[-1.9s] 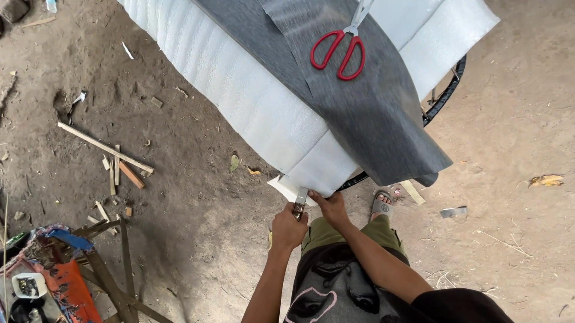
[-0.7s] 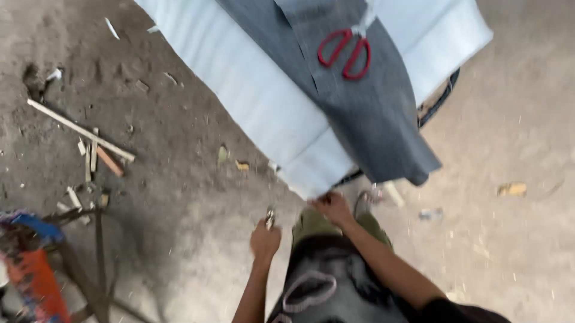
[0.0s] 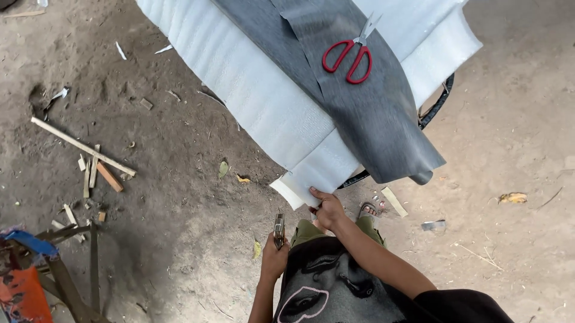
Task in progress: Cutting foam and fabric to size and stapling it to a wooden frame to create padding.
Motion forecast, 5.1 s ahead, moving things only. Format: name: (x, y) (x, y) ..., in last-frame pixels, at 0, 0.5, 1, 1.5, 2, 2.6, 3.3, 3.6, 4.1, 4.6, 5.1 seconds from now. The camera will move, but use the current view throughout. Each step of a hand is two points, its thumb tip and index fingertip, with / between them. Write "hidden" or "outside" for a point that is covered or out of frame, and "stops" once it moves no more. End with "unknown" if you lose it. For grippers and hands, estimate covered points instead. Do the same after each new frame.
metal staple gun: (279, 230) (283, 217) (302, 201) (305, 198) (300, 203) (295, 212) (386, 109) (370, 54) (366, 69) stops
left hand: (287, 242)/(285, 238) (290, 228)/(285, 224) (303, 211)/(298, 208) (305, 212)/(299, 205) (302, 217)/(299, 213) (309, 220)/(300, 219) (409, 118)/(389, 112) (388, 71)/(371, 60) (423, 71)/(415, 78) (453, 43)/(448, 60) (453, 49)/(455, 63)
right hand: (311, 189)/(313, 186) (309, 191)/(313, 187) (308, 192)/(312, 194) (312, 193)/(318, 198) (306, 192)/(317, 191) (383, 204)/(383, 210) (538, 41)/(546, 15) (479, 3)/outside (443, 15)/(435, 17) (450, 14)/(441, 18) (436, 26)/(430, 28)

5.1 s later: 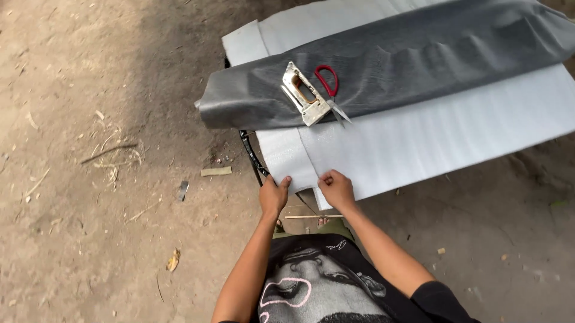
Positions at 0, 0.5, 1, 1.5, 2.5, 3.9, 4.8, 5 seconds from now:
left hand: (289, 177)/(279, 183) (292, 181)/(282, 186) (307, 177)/(292, 164) (311, 192)/(310, 177) (301, 191)/(303, 189) (246, 88)/(249, 83) (260, 52)/(265, 53) (263, 58)/(265, 56)
right hand: (318, 183)/(320, 180) (320, 185)/(320, 190) (315, 190)/(324, 189) (316, 188)/(319, 190) (315, 182)/(316, 189) (303, 150)/(309, 152) (293, 146)/(302, 144) (295, 141)/(300, 142)

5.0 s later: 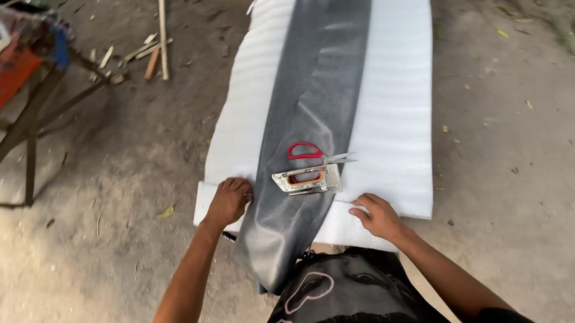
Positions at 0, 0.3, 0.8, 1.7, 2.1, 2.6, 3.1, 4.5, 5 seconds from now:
metal staple gun: (308, 179) (308, 179) (308, 179) (308, 179) (308, 179) (308, 179) (308, 179) (322, 191) (377, 228)
left hand: (251, 198)/(249, 195) (250, 197)/(248, 195) (264, 187)/(266, 184) (376, 210)/(376, 204) (382, 212)/(378, 208) (382, 210)/(378, 209) (385, 210)/(382, 209) (314, 208)/(306, 192) (385, 238)/(379, 248)
right hand: (352, 210)/(354, 206) (353, 208)/(356, 206) (359, 206)/(367, 202) (379, 225)/(380, 227) (380, 222)/(386, 228) (379, 222)/(384, 232) (381, 223)/(381, 232) (385, 218)/(384, 231) (379, 214)/(388, 225)

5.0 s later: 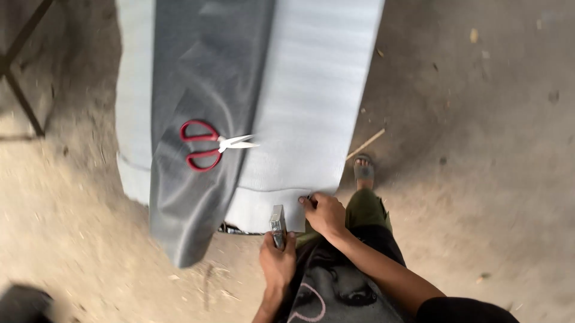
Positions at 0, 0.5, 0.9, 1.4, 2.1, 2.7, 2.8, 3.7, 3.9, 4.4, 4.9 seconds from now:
metal staple gun: (279, 226) (289, 239) (298, 263) (311, 228) (302, 226) (319, 245) (326, 253) (321, 206) (318, 208) (314, 209) (325, 210)
left hand: (291, 234)/(285, 241) (304, 233)/(295, 241) (307, 248)/(290, 246) (300, 193)/(306, 195) (299, 195)/(306, 193) (318, 220)/(308, 242) (336, 232)/(327, 260) (338, 199)/(335, 202) (334, 201)/(334, 204) (332, 206)/(332, 206) (324, 187)/(324, 197)
right hand: (301, 198)/(311, 209) (304, 200)/(301, 191) (306, 189)/(311, 182) (307, 190)/(314, 183) (298, 192)/(304, 185) stops

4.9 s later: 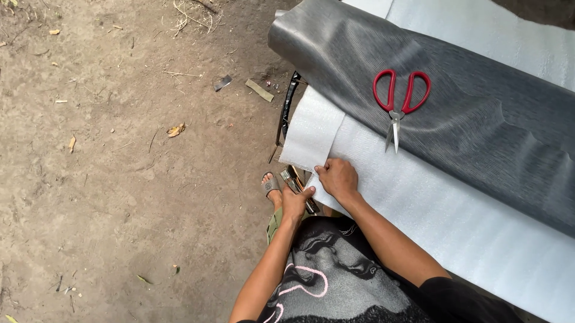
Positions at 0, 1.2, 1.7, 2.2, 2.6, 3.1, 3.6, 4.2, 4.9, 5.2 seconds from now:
metal staple gun: (295, 184) (296, 178) (308, 190) (316, 177) (314, 180) (312, 186) (314, 181) (316, 178) (278, 188) (271, 159)
left hand: (315, 187)/(303, 183) (309, 186)/(300, 185) (309, 207)/(305, 200) (319, 190)/(317, 186) (315, 190)/(310, 190) (311, 200)/(308, 198) (311, 195)/(309, 190) (318, 191)/(313, 190) (278, 201)/(276, 198) (267, 175)/(267, 171)
right hand: (317, 169)/(324, 175) (320, 188)/(315, 197) (323, 190)/(318, 199) (322, 186)/(318, 197) (322, 183)/(317, 193) (322, 184)/(316, 193) (322, 184)/(317, 193) (324, 181)/(317, 189) (297, 164)/(302, 170) (280, 150)/(280, 160)

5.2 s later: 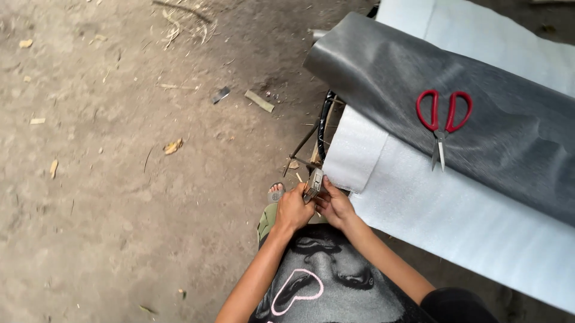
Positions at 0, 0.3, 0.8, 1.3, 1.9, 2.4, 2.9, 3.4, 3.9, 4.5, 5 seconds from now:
metal staple gun: (313, 185) (309, 186) (318, 175) (321, 172) (324, 189) (327, 192) (331, 186) (275, 201) (230, 154) (201, 87) (238, 78)
left hand: (311, 201)/(309, 197) (307, 198)/(305, 196) (313, 189)/(312, 186) (320, 180)/(315, 180) (322, 204)/(315, 198) (330, 206)/(320, 202) (334, 200)/(324, 195) (275, 214)/(271, 207) (223, 162)/(224, 160) (198, 98)/(192, 98) (236, 89)/(230, 85)
right hand: (321, 175)/(317, 184) (321, 172)/(322, 185) (321, 176)/(319, 186) (323, 174)/(319, 182) (338, 185)/(332, 195) (335, 184)/(326, 196) (337, 180)/(324, 194) (335, 172)/(318, 186) (370, 154)/(345, 171) (359, 156)/(366, 160) (366, 157)/(365, 164)

